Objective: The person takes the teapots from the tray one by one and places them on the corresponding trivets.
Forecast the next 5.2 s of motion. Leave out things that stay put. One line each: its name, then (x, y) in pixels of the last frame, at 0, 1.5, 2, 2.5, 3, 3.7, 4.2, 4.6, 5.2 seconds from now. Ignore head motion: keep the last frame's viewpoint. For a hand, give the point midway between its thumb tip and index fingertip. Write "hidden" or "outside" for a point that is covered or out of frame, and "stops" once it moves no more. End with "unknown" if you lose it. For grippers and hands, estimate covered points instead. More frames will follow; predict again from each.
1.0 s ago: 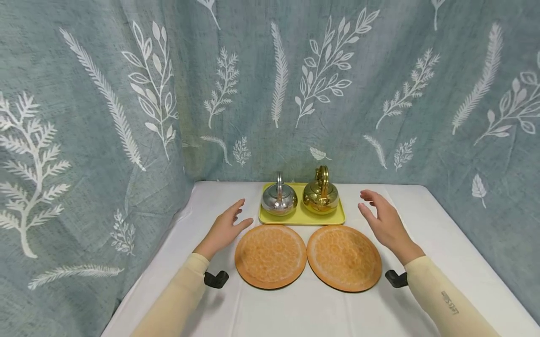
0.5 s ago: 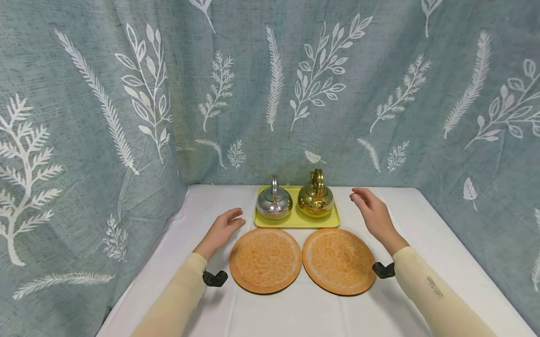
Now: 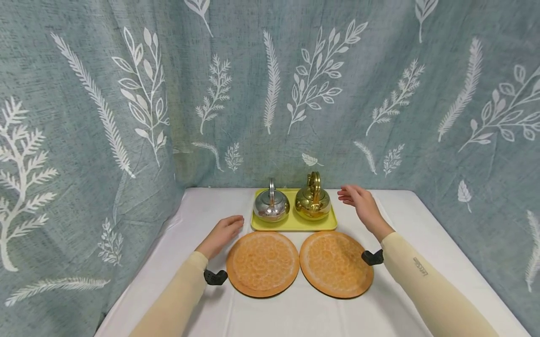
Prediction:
right hand: (331, 185) (303, 181) (304, 180) (303, 180) (303, 180) (308, 181) (308, 180) (309, 183) (313, 185)

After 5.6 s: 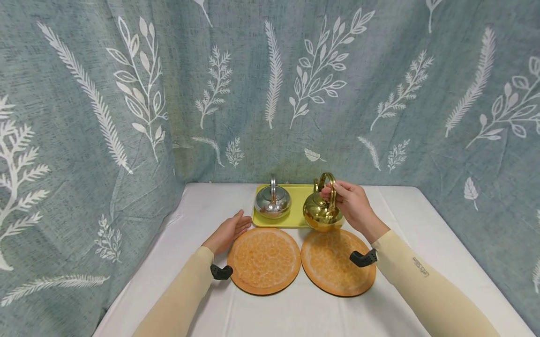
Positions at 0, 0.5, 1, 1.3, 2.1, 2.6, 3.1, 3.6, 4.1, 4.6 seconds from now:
gold teapot: (323, 213) (329, 215) (331, 222) (336, 227) (338, 241) (340, 246) (341, 248) stops
right hand: (316, 183) (324, 186) (326, 192) (330, 197) (333, 211) (335, 216) (334, 219) (337, 222) (334, 227) (334, 228)

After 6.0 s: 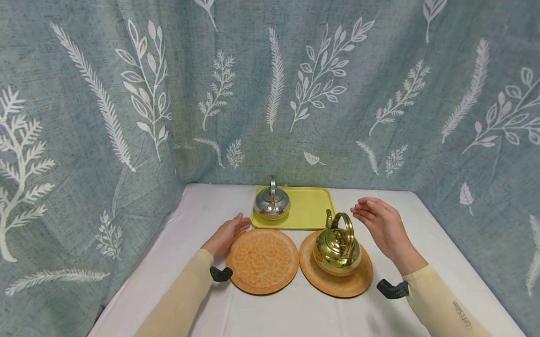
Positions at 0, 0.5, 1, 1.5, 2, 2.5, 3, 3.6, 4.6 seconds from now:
right hand: (349, 200) (338, 180) (323, 175) (309, 172) (298, 173) (289, 174) (281, 172) (273, 172) (268, 177)

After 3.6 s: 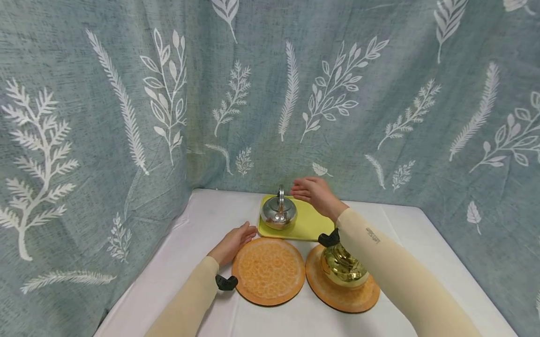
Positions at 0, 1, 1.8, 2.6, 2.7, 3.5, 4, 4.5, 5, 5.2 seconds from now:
right hand: (284, 180) (278, 186) (272, 187) (271, 191) (270, 191) (272, 192) (274, 187) (272, 184) (267, 187) (265, 189)

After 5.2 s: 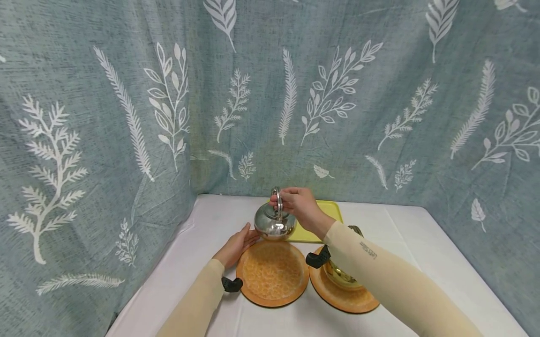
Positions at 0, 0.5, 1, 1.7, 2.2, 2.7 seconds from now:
silver teapot: (275, 221) (280, 228) (281, 236) (275, 253) (274, 262) (272, 264)
right hand: (267, 192) (270, 197) (270, 204) (265, 222) (263, 232) (261, 236)

